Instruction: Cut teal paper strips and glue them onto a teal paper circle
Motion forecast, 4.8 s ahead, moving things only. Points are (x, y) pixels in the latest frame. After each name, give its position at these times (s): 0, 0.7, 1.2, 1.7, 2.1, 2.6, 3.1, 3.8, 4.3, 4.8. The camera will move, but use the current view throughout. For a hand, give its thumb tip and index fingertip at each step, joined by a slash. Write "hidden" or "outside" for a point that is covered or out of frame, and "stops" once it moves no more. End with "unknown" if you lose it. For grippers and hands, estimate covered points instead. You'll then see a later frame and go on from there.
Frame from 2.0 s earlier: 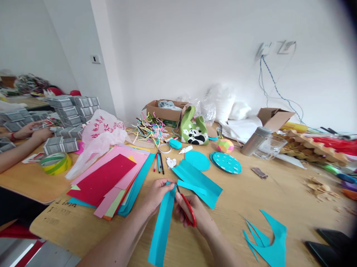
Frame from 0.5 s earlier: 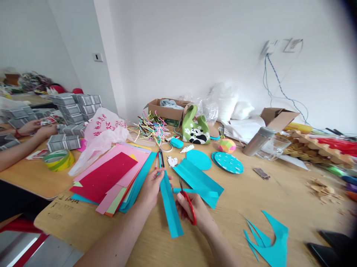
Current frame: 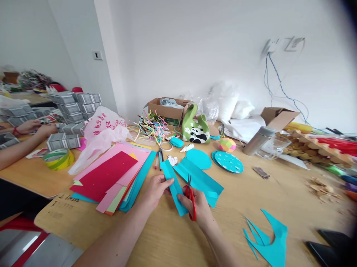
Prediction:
red-handled scissors: (191, 198) (209, 192) (213, 197) (189, 198) (186, 207) (183, 210) (183, 209) (183, 207) (183, 204) (183, 204)
teal paper strip: (174, 188) (178, 177) (188, 181) (170, 177) (161, 167) (164, 170) (164, 170) (164, 171) (166, 169) (168, 170)
left hand: (176, 178)/(175, 181) (167, 172)/(164, 171) (170, 171)/(176, 184) (172, 175)/(172, 178) (165, 169)/(164, 169) (168, 172)/(168, 168) (169, 172)/(169, 168) (169, 172)/(169, 167) (175, 180)/(173, 177) (176, 182)/(176, 172)
right hand: (177, 197)/(183, 200) (198, 183)/(200, 184) (202, 187)/(205, 184) (184, 196)/(183, 189) (175, 193)/(179, 215) (170, 198)/(175, 221) (170, 197)/(175, 220) (170, 197)/(177, 219) (171, 195)/(178, 215) (173, 192)/(175, 213)

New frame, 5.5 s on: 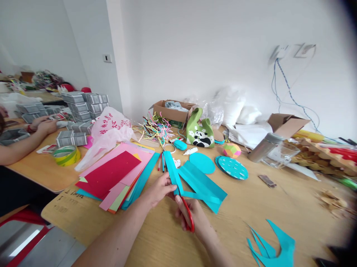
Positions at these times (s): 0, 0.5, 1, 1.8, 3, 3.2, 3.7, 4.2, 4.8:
left hand: (180, 187)/(180, 178) (177, 180)/(176, 176) (178, 181)/(176, 179) stops

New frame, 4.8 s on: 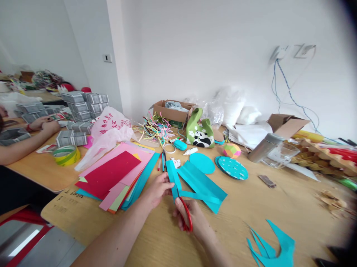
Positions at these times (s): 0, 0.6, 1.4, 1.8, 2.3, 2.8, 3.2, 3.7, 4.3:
teal paper strip: (174, 179) (175, 179) (175, 179) (176, 180) (174, 183) (175, 183) (175, 183) (176, 187) (176, 189)

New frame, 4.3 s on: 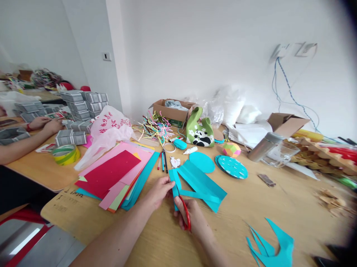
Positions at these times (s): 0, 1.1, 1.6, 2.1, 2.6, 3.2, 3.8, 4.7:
teal paper strip: (176, 188) (175, 192) (176, 192) (176, 193) (176, 194) (176, 194) stops

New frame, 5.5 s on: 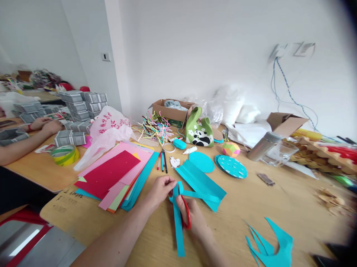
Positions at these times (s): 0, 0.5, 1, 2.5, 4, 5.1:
red-handled scissors: (185, 205) (184, 207) (184, 207) (219, 195) (205, 197) (212, 194)
teal paper strip: (178, 219) (180, 221) (179, 221) (186, 190) (188, 197) (199, 194)
teal paper strip: hidden hidden hidden (209, 191) (200, 203) (205, 201)
left hand: (179, 182)/(177, 186) (179, 182)/(177, 186) (180, 183)/(177, 186) (190, 199)/(185, 189) (195, 204)/(192, 199) (194, 198)/(190, 196)
right hand: (174, 196)/(181, 212) (171, 199)/(184, 211) (172, 197)/(183, 210) (207, 183)/(206, 189) (197, 184)/(198, 193) (200, 183)/(204, 191)

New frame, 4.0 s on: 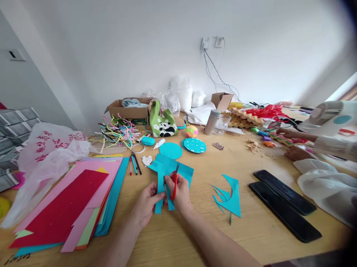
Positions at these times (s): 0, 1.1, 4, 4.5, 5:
red-handled scissors: (175, 182) (179, 177) (184, 180) (186, 177) (191, 175)
teal paper strip: (160, 190) (168, 183) (197, 167) stops
teal paper strip: (169, 191) (172, 187) (204, 167) stops
creased teal paper sheet: (172, 170) (172, 170) (164, 202) (164, 200) (167, 188)
left hand: (168, 193)/(166, 189) (166, 188)/(164, 187) (151, 177)/(153, 180) (145, 174)/(155, 174) (157, 186)/(162, 180)
right hand: (166, 174)/(170, 182) (167, 173)/(174, 177) (172, 179)/(174, 180) (176, 174)/(180, 178) (180, 170)/(184, 173)

